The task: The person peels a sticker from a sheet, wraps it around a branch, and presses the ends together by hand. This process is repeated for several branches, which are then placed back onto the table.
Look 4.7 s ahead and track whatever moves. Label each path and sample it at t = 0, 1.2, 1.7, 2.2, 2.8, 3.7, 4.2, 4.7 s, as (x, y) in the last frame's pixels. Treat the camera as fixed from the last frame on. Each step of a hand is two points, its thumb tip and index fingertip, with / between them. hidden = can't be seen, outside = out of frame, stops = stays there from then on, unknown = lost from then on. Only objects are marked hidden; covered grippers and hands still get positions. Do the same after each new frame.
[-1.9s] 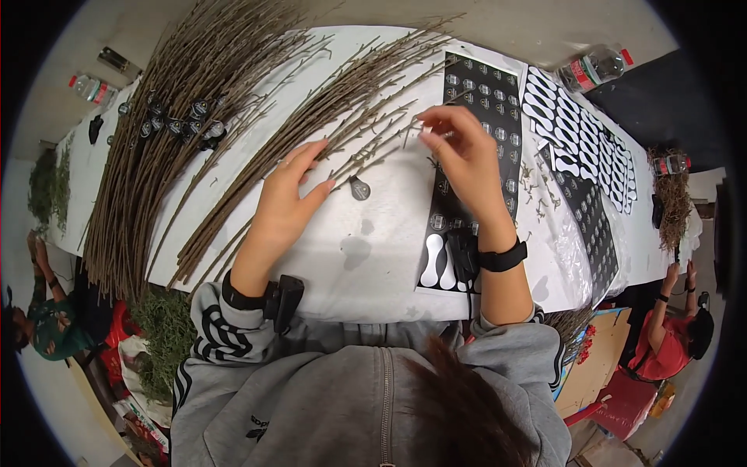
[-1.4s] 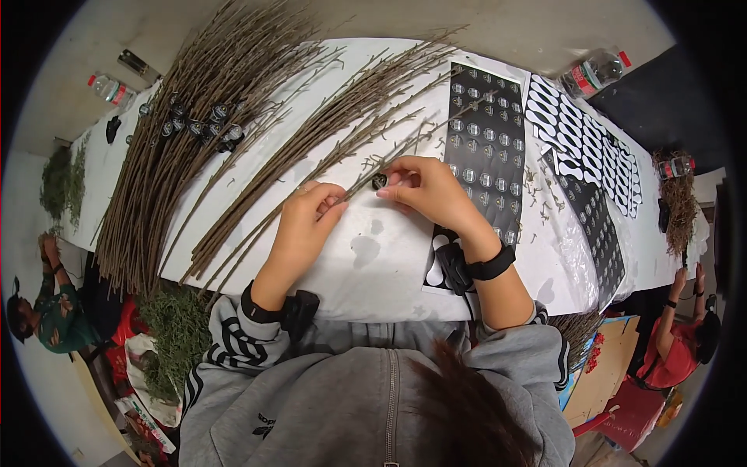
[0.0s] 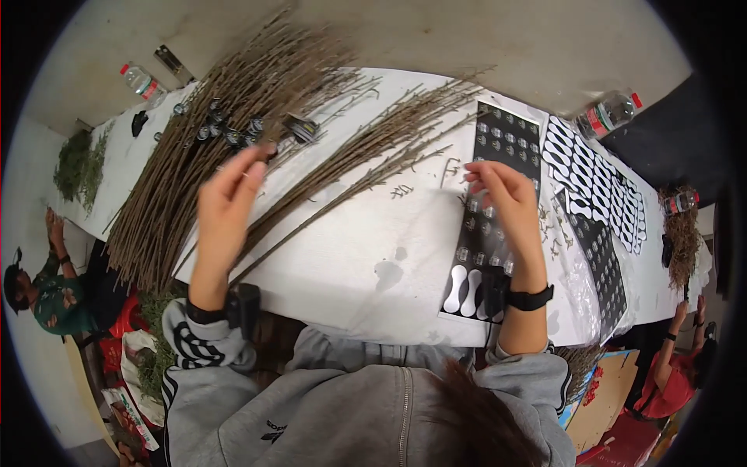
thin forked brown branch: hidden hidden (349, 199) (385, 217) (404, 212) (404, 212) (388, 217) (403, 192)
black sticker with white back: hidden hidden (514, 299) (514, 299) (512, 308) (529, 279) (579, 248) (548, 162)
left hand: (260, 168)/(264, 149) (317, 209)/(318, 195) (332, 197)/(336, 185) (452, 236)/(475, 211) (493, 314)/(516, 285) (494, 313)/(519, 264) (445, 202)/(452, 189) (430, 189)/(431, 188)
right hand: (485, 168)/(468, 169) (502, 264)/(503, 234) (512, 291)/(517, 259) (514, 303)/(521, 275) (512, 321)/(519, 303) (539, 289)/(540, 281) (593, 256)/(589, 246) (577, 186)/(579, 170)

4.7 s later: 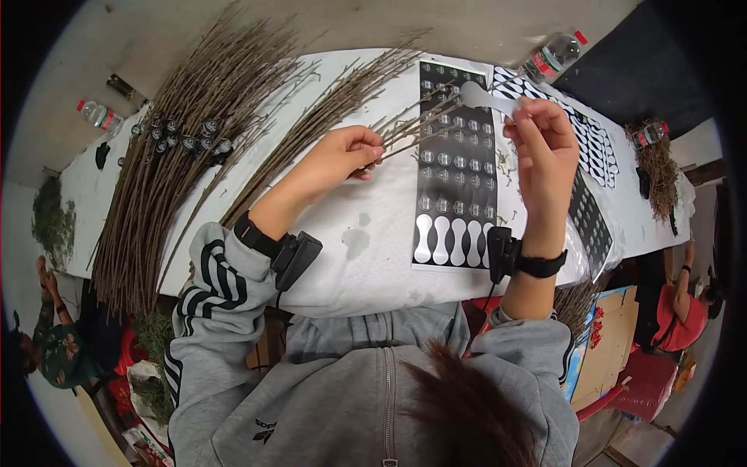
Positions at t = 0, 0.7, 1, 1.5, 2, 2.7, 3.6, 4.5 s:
thin forked brown branch: (356, 161) (352, 151) (350, 151) (363, 171) (374, 172) (371, 167) (365, 170) (386, 191)
black sticker with white back: (488, 99) (453, 79) (438, 79) (431, 86) (404, 113) (381, 128) (370, 139) (385, 150)
left hand: (380, 152)/(383, 152) (374, 144)/(371, 132) (369, 156)/(365, 141) (373, 148)/(378, 142) (384, 150)/(387, 135) (385, 151)/(378, 135) (368, 136)/(369, 136) (378, 143)/(384, 152)
right hand: (523, 116)/(522, 101) (461, 95)/(457, 84) (446, 98)/(432, 89) (438, 101)/(425, 92) (418, 115)/(415, 103) (401, 134)/(399, 123) (386, 146)/(388, 130) (422, 148)/(401, 143)

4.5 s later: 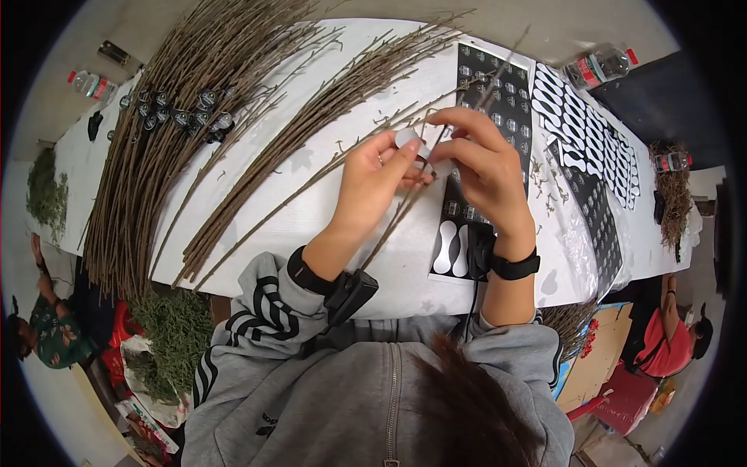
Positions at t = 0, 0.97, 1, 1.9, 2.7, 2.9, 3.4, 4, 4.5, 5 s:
thin forked brown branch: (413, 193) (417, 201) (417, 200) (411, 202) (410, 205) (410, 204) (410, 204) (409, 195) (407, 173) (402, 166)
black sticker with white back: (418, 146) (436, 157) (436, 156) (416, 149) (414, 151) (415, 151) (414, 152) (414, 151) (437, 133) (446, 140)
left hand: (410, 136)/(415, 145) (423, 174)/(423, 160) (423, 173)/(423, 159) (402, 148)/(414, 146) (395, 143)/(413, 148) (395, 142)/(414, 149) (395, 145)/(413, 152) (394, 146)/(410, 150) (389, 136)/(395, 126) (420, 160)/(423, 161)
right hand: (461, 150)/(441, 143) (461, 162)/(455, 161) (461, 161)/(454, 161) (432, 146)/(431, 141) (427, 146)/(426, 142) (428, 146)/(427, 141) (425, 145)/(425, 141) (425, 145)/(422, 134) (447, 138)/(442, 131) (460, 123)/(454, 113)

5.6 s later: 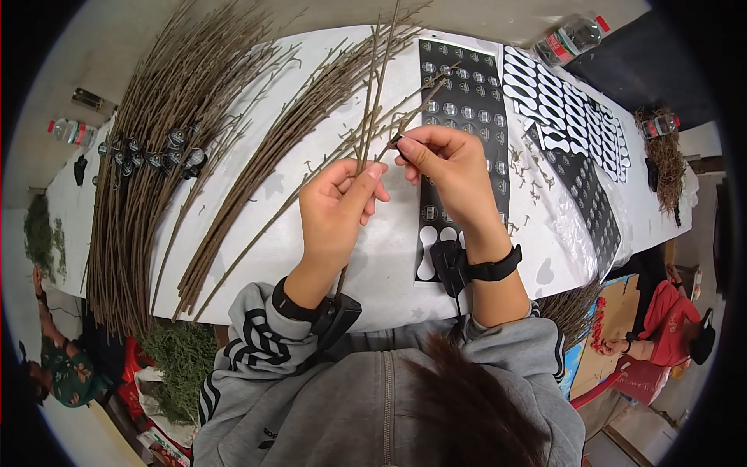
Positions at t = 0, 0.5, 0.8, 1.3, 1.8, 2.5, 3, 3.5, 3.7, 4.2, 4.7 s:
thin forked brown branch: (360, 175) (360, 175) (367, 177) (368, 178) (373, 176) (85, 180) (17, 233) hidden hidden hidden hidden
thin brown branch with buds: (296, 193) (296, 193) (296, 193) (296, 193) (296, 193) (296, 193) (296, 193) (296, 193) (296, 193) (291, 175) (379, 170)
black sticker with white back: (397, 142) (396, 143) (404, 141) (403, 146) (409, 146) (79, 111) hidden hidden hidden hidden hidden
left hand: (376, 169)/(384, 171) (374, 168)/(383, 167) (381, 174)/(388, 173) (382, 175)/(392, 171) (386, 172)/(394, 170) (66, 163)/(94, 128) unknown
right hand: (403, 143)/(396, 144) (403, 137)/(388, 138) (401, 142)/(391, 144) (404, 137)/(393, 140) (415, 132)/(399, 140) (465, 115)/(440, 110) (500, 141)/(485, 132) (489, 175)/(484, 166) (486, 198)/(485, 182) (478, 236)/(477, 204) (435, 228)/(427, 204)

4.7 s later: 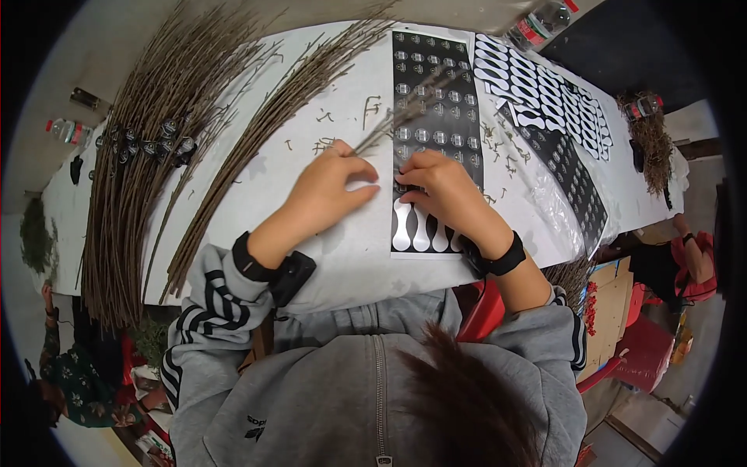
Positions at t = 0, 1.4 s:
thin brown branch with buds: (356, 151) (387, 154)
left hand: (366, 188)/(366, 181) (404, 185)/(402, 171)
right hand: (412, 204)/(403, 180) (424, 175)/(423, 163)

